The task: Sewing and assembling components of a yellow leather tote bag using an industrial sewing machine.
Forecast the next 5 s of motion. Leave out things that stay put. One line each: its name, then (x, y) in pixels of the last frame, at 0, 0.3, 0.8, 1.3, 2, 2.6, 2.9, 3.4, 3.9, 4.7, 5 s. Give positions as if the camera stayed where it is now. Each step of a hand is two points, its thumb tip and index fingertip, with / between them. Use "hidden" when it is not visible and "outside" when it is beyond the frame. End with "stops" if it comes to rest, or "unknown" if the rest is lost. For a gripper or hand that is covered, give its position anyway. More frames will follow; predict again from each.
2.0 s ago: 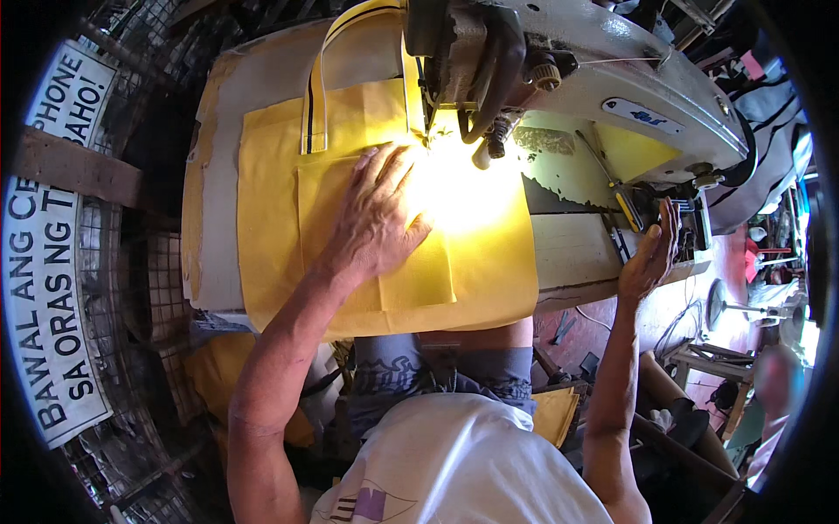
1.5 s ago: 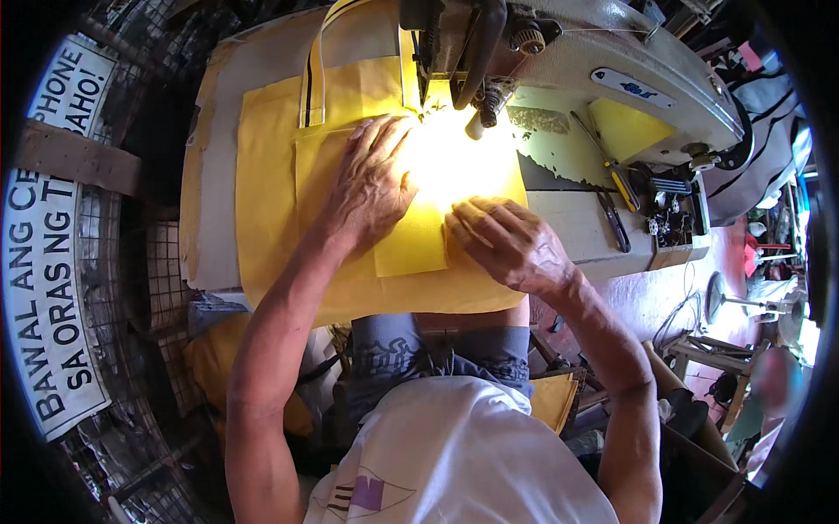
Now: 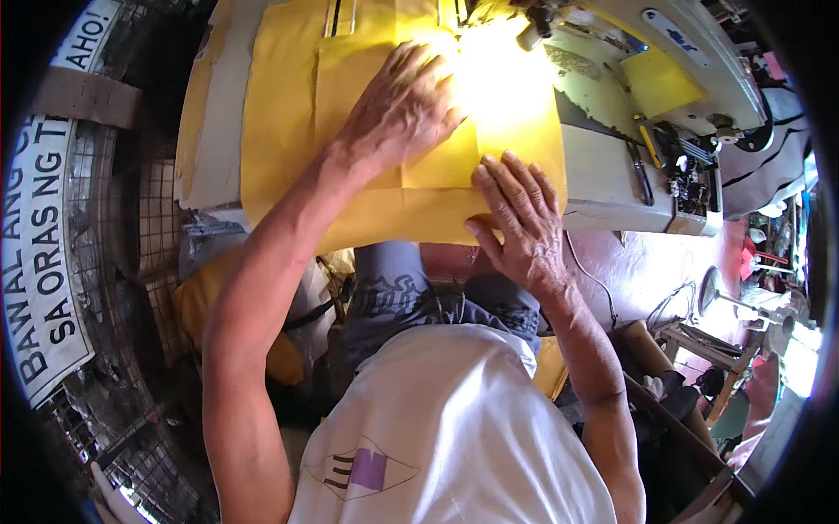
yellow leather tote bag panel with pocket and strap: (397, 121) (404, 113) (404, 112) (408, 110) (401, 111) (405, 98) (403, 89) (399, 87) (400, 90) (399, 92) (399, 97)
left hand: (459, 110)/(456, 81) (452, 135)/(451, 116) (447, 136)/(453, 117) (455, 154)/(471, 142) (460, 180)/(462, 142) (451, 171)/(458, 125) (454, 147)/(457, 106) (408, 132)/(412, 99) (386, 147)/(390, 113) (364, 139)/(388, 109) (368, 141)/(383, 117)
right hand: (476, 223)/(482, 171) (472, 233)/(478, 186) (476, 224)/(484, 181) (477, 203)/(481, 181) (478, 211)/(476, 185) (478, 214)/(475, 174) (474, 197)/(474, 154) (464, 141)/(471, 128) (464, 143)/(469, 121) (488, 142)/(467, 115) (484, 149)/(468, 127)

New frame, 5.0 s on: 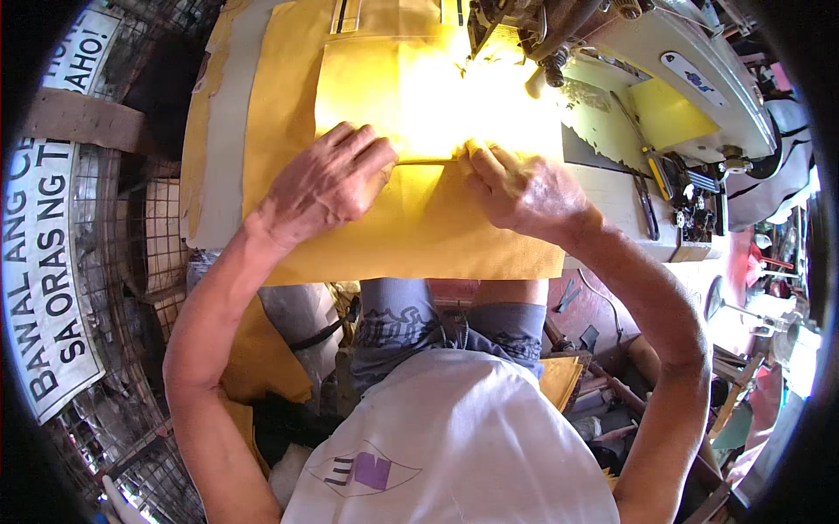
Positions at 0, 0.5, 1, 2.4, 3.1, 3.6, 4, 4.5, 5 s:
yellow leather tote bag panel with pocket and strap: (402, 131) (403, 132) (403, 131) (404, 97) (397, 73) (401, 71) (400, 69) (409, 143) (412, 149)
left hand: (372, 178)/(387, 153) (361, 182)/(391, 147) (441, 162)/(451, 151) (444, 162)/(456, 129) (437, 128)/(453, 100) (439, 124)/(453, 97) (440, 122)/(453, 96) (487, 165)/(450, 101) (460, 227)/(468, 194)
right hand: (490, 183)/(474, 161) (494, 187)/(471, 151) (494, 194)/(481, 158) (487, 174)/(479, 133) unknown

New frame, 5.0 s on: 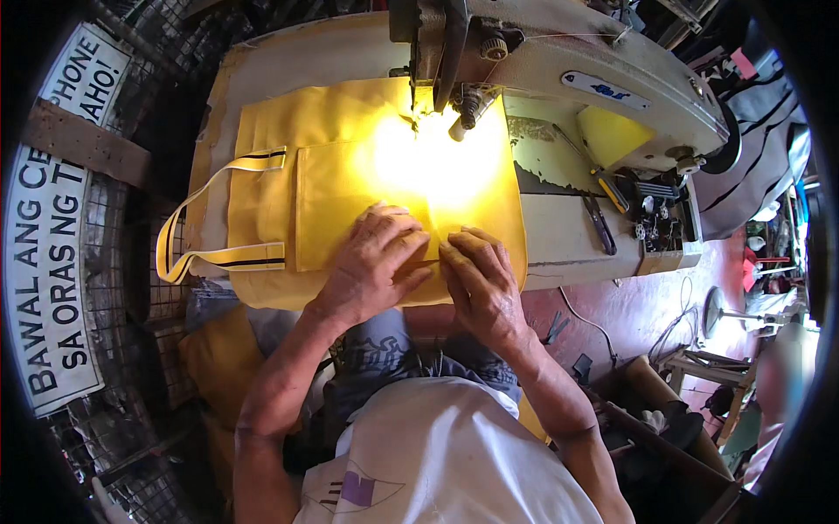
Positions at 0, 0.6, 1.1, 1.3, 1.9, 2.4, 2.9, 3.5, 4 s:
yellow leather tote bag panel with pocket and strap: (375, 194) (382, 197) (374, 200) (380, 199) (378, 201) (373, 196) (364, 196) (357, 192) (356, 186)
left hand: (419, 259)/(423, 230) (366, 213)/(384, 191) (327, 182)/(341, 163) (330, 182)/(342, 162) (340, 192)/(347, 169) (407, 249)/(411, 237) (431, 188)/(428, 168) (449, 199)/(436, 162) (441, 205)/(426, 170)
right hand: (451, 268)/(449, 249) (463, 218)/(460, 201) (415, 156)/(403, 146) (398, 158)/(389, 150) (358, 182)/(350, 173) (446, 267)/(433, 237) (447, 259)/(441, 239) stops

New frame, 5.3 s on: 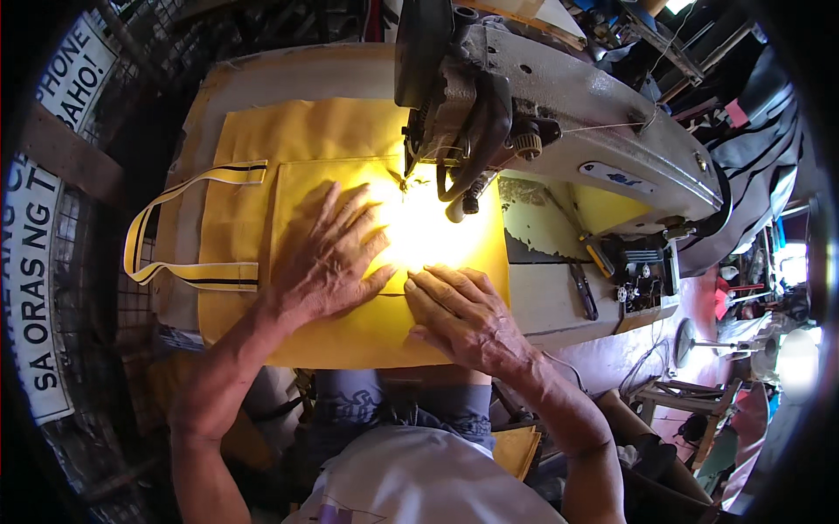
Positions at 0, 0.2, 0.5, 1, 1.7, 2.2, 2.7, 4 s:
yellow leather tote bag panel with pocket and strap: (354, 231) (355, 229) (356, 217) (354, 203) (350, 200) (346, 207) (352, 221) (353, 195)
left hand: (393, 269)/(393, 227) (394, 277)/(392, 240) (393, 261)/(394, 223) (389, 241)/(394, 197) (380, 246)/(381, 221) (373, 246)/(378, 232) (374, 240)/(381, 228) (377, 239)/(398, 207)
right hand: (420, 331)/(415, 288) (421, 329)/(414, 288) (419, 314)/(415, 269) (413, 291)/(413, 247) (407, 245)/(409, 228) (437, 258)/(410, 225) (430, 254)/(413, 233) (464, 250)/(448, 228)

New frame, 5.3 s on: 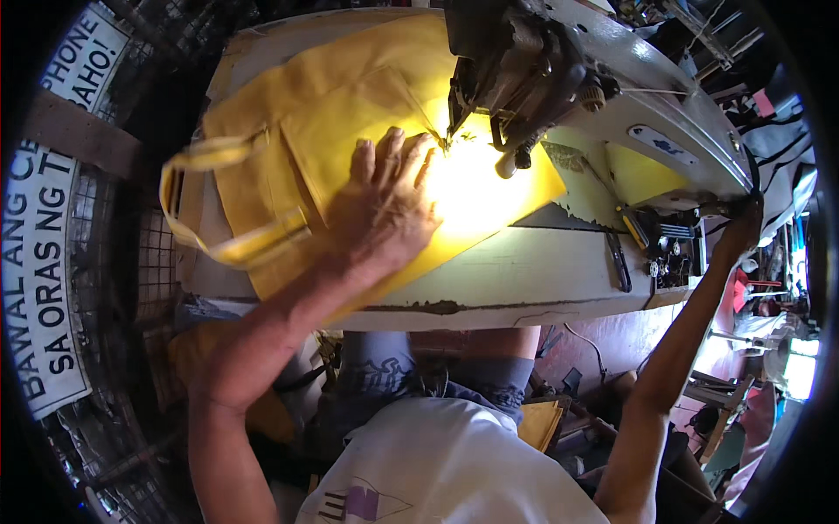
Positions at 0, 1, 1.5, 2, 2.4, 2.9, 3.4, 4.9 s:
yellow leather tote bag panel with pocket and strap: (374, 160) (395, 218) (417, 232) (399, 225) (398, 228) (398, 227) (395, 227) (382, 220)
left hand: (432, 203)/(436, 155) (451, 291)/(453, 256) (383, 231)/(413, 208) (354, 213)/(389, 193) (358, 217)/(394, 198) (380, 224)/(368, 200) (368, 220)/(368, 203) (432, 297)/(440, 280)
right hand: (754, 200)/(758, 192) (495, 284)/(496, 267) (476, 234)/(480, 214) (420, 179)/(418, 166) (391, 200)/(376, 193) (388, 207)/(381, 198) (390, 207)/(384, 197) (473, 286)/(473, 275)

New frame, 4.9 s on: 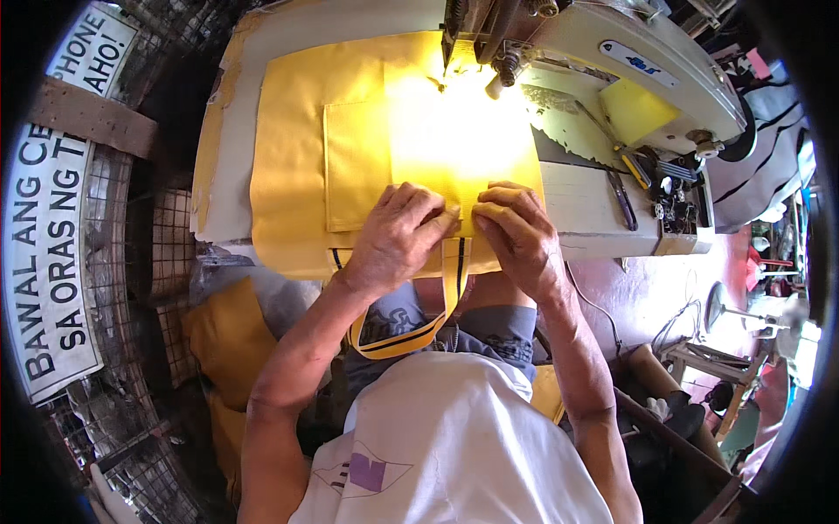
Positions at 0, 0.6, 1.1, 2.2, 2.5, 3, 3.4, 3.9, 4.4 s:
yellow leather tote bag panel with pocket and strap: (396, 157) (400, 156) (400, 155) (397, 144) (401, 135) (401, 125) (401, 109) (399, 94) (401, 85)
left hand: (446, 233)/(453, 215) (445, 229)/(451, 215) (426, 224)/(442, 215) (448, 194)/(438, 131) (448, 178)/(443, 126) (441, 158)/(443, 109) (439, 138)/(440, 97) (430, 131)/(441, 115) (437, 113)/(441, 102)
right hand: (485, 222)/(485, 209) (487, 230)/(483, 218) (481, 250)/(477, 231) (476, 248)/(462, 215) (476, 230)/(464, 194) (475, 206)/(463, 170) (473, 170)/(462, 144) (476, 150)/(460, 121) (640, 181)/(653, 157)

